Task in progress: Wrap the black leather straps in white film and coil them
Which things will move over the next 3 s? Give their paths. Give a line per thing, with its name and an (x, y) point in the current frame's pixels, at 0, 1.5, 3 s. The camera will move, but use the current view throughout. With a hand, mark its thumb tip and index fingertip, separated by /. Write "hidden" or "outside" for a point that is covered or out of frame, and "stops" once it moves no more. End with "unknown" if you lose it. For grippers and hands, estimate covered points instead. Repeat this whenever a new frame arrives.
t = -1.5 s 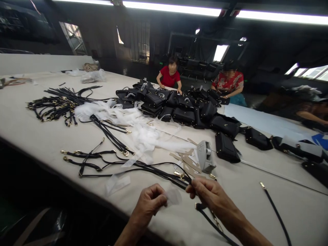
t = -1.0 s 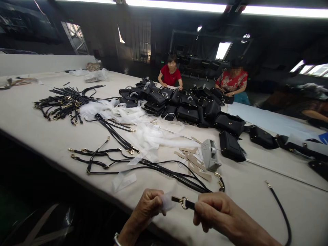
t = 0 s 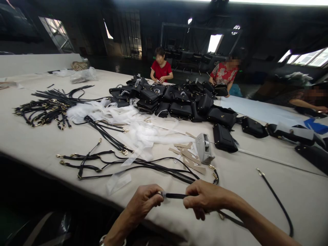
black leather strap with gold clasps: (177, 196) (173, 197) (173, 226)
translucent white film sleeve: (162, 195) (158, 201) (168, 227)
left hand: (162, 196)/(164, 201) (160, 204)/(166, 202) (168, 236)/(168, 203)
right hand: (185, 207)/(188, 214) (181, 195)/(182, 198) (181, 238)/(177, 241)

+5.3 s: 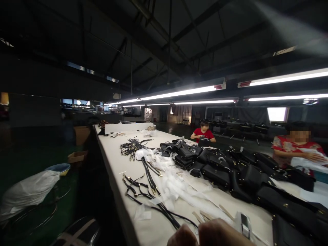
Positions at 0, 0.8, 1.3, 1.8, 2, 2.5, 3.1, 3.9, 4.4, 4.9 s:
black leather strap with gold clasps: hidden (187, 234) (189, 236) (180, 208) (187, 215) outside (197, 224) (186, 239) outside (186, 224)
translucent white film sleeve: hidden hidden (176, 231) (179, 214) (187, 215) outside (196, 224) (186, 239) outside (186, 223)

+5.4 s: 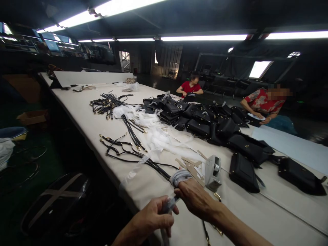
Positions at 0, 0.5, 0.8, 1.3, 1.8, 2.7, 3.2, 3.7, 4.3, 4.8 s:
black leather strap with gold clasps: (178, 180) (181, 189) (188, 171) (185, 188) (179, 203) (170, 189) (168, 187) (172, 189) (174, 179) (183, 184)
translucent white film sleeve: (178, 179) (181, 186) (188, 169) (185, 186) (179, 203) (170, 188) (169, 186) (172, 188) (174, 178) (183, 184)
brown cardboard strip: hidden hidden hidden hidden hidden (198, 186) (198, 186) (195, 183) (195, 184) (176, 180)
left hand: (176, 220)/(177, 213) (170, 183)/(171, 198) (186, 196)/(188, 198) (169, 198)/(172, 193) (172, 199)/(172, 197) (164, 196)/(170, 196) (165, 193)/(167, 194) (167, 193)/(173, 194) (173, 184)/(175, 187) (179, 183)/(178, 180)
right hand: (176, 193)/(178, 197) (189, 174)/(175, 188) (189, 164)/(184, 158) (176, 205)/(181, 201) (182, 191)/(175, 214) (170, 201)/(168, 199) (168, 202)/(167, 200) (197, 184)/(197, 185) (194, 189)/(195, 191) (182, 190)/(179, 191)

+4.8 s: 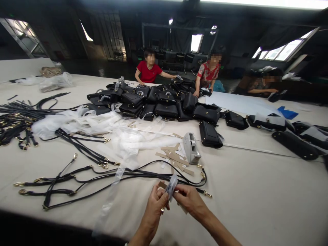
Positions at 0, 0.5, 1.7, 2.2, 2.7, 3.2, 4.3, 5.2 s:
black leather strap with gold clasps: (172, 187) (171, 189) (179, 191) (196, 198) (215, 207) (205, 193) (200, 182) (184, 165)
translucent white film sleeve: (172, 187) (171, 189) (178, 189) (196, 197) (215, 207) (205, 193) (200, 181) (184, 163)
brown cardboard strip: (163, 186) (164, 188) (182, 200) (199, 207) (217, 215) (208, 195) (201, 181) (182, 168)
left hand: (168, 191)/(165, 182) (171, 194)/(168, 195) unknown
right hand: (173, 194)/(170, 196) (180, 204)/(173, 196) (180, 215)/(180, 203) unknown

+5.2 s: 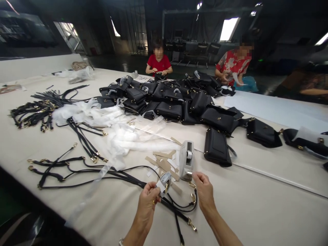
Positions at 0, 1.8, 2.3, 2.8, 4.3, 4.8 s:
black leather strap with gold clasps: (164, 183) hidden (117, 153) hidden hidden hidden
translucent white film sleeve: (165, 181) hidden (117, 153) hidden hidden hidden
translucent white film sleeve: (98, 179) (98, 179) (92, 182) (85, 185) hidden hidden
black leather strap with gold clasps: (115, 176) (115, 176) (115, 176) (115, 176) (115, 176) (123, 181)

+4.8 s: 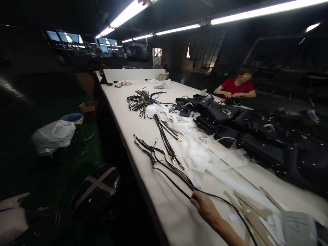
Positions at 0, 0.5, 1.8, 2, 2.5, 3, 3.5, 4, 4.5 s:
translucent white film sleeve: hidden (185, 229) outside outside outside outside outside outside outside
black leather strap with gold clasps: (184, 193) hidden outside outside hidden hidden outside outside outside
right hand: (191, 198)/(192, 202) outside outside outside outside outside outside outside outside

